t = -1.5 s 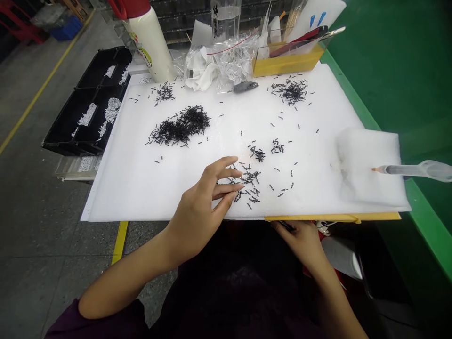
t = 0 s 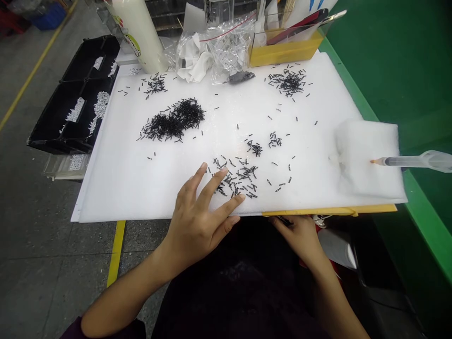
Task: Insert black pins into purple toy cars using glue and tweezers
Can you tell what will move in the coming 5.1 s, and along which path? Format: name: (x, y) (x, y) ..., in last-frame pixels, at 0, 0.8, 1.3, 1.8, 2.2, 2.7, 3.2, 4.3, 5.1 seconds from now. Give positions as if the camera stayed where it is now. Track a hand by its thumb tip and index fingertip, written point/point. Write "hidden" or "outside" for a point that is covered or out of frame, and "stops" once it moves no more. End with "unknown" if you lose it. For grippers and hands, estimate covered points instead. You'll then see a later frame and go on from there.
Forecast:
left hand: (233, 212)/(241, 195) (235, 176)/(235, 182) (220, 157)/(216, 167) (227, 179)/(230, 180) (209, 169)/(212, 167) (177, 127)/(178, 129) (152, 57)/(142, 65) (158, 154)/(159, 158) unknown

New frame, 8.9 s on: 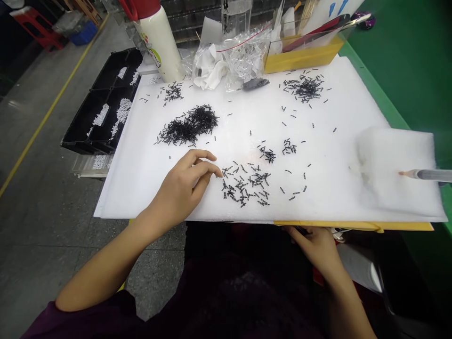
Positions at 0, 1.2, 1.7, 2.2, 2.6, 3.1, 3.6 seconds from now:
purple toy car: (366, 21) (366, 21) (366, 21) (366, 21) (371, 32) (372, 35) outside
black tweezers: (301, 231) (301, 231) (298, 239) (342, 146) (346, 158) stops
left hand: (207, 172)/(220, 177) (222, 181)/(218, 179) (198, 166)/(198, 183) (184, 168)/(194, 176) (185, 170)/(188, 186) unknown
right hand: (284, 223)/(284, 231) (285, 224)/(286, 232) (280, 235)/(286, 249) (347, 166)/(334, 136) outside (373, 31)/(393, 23) outside

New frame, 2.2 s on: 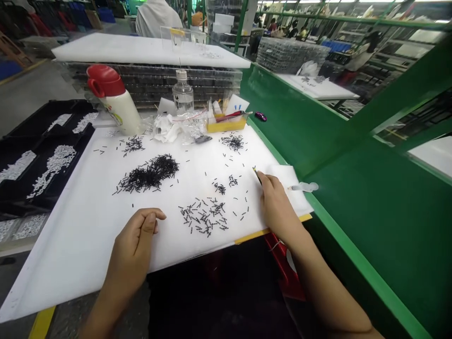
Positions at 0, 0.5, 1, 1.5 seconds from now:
purple toy car: (261, 117) (261, 119) (262, 120) (265, 63)
left hand: (153, 212)/(162, 218) (155, 213)/(157, 229) unknown
right hand: (264, 190)/(254, 172) (260, 81)/(266, 68) (259, 116)/(266, 113) (243, 41)/(252, 39)

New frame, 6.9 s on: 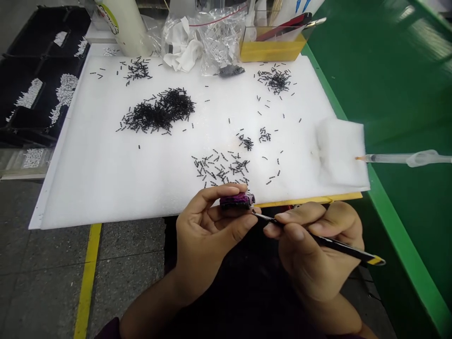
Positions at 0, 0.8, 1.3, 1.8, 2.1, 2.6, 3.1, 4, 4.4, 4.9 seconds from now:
purple toy car: (237, 202) (233, 201) (232, 208) (234, 205) (246, 206) (248, 207) (247, 207) (245, 205) (243, 203) (245, 198)
black tweezers: (321, 239) (324, 270) (269, 249) (282, 261) (272, 246) (270, 243) (270, 244) (281, 262) (287, 257) (313, 155)
left hand: (260, 219)/(242, 192) (252, 219)/(237, 195) (249, 224)/(233, 199) (250, 218)/(237, 194) (251, 213)/(252, 195) (256, 215)/(255, 196) (252, 213)/(255, 198) (250, 207)/(251, 198) (245, 205)/(247, 194) (244, 201)/(250, 186)
right hand: (282, 225)/(314, 232) (268, 260)/(324, 264) (283, 258)/(273, 289) (277, 259)/(272, 271) (276, 255)/(271, 282) (272, 256)/(268, 280) (274, 255)/(265, 279) (271, 251)/(268, 269) (265, 243)/(280, 257) (274, 146)/(294, 149)

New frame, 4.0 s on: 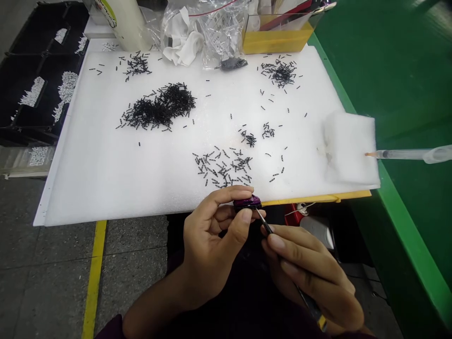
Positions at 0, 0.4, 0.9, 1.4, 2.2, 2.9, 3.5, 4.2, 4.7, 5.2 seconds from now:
purple toy car: (247, 203) (245, 201) (248, 196) (238, 190) (239, 195) (242, 199) (249, 203) (249, 205) (245, 205) (249, 209)
black tweezers: (286, 264) (293, 259) (320, 152) (341, 209) (309, 278) (316, 269) (315, 272) (304, 270) (296, 269) (341, 289)
left hand: (253, 206)/(254, 196) (247, 203)/(250, 192) (247, 199)/(253, 184) (245, 195)/(244, 178) (259, 208)/(232, 189) (253, 206)/(247, 186) (258, 213)/(256, 191) (254, 206)/(259, 198) (250, 201)/(255, 197) (255, 206)/(260, 202)
right hand: (275, 250)/(272, 270) (268, 242)/(285, 258) (278, 141)/(300, 145) (282, 191)/(298, 187) (286, 255)/(288, 278) (288, 255)/(301, 279) (290, 250)/(300, 282) unknown

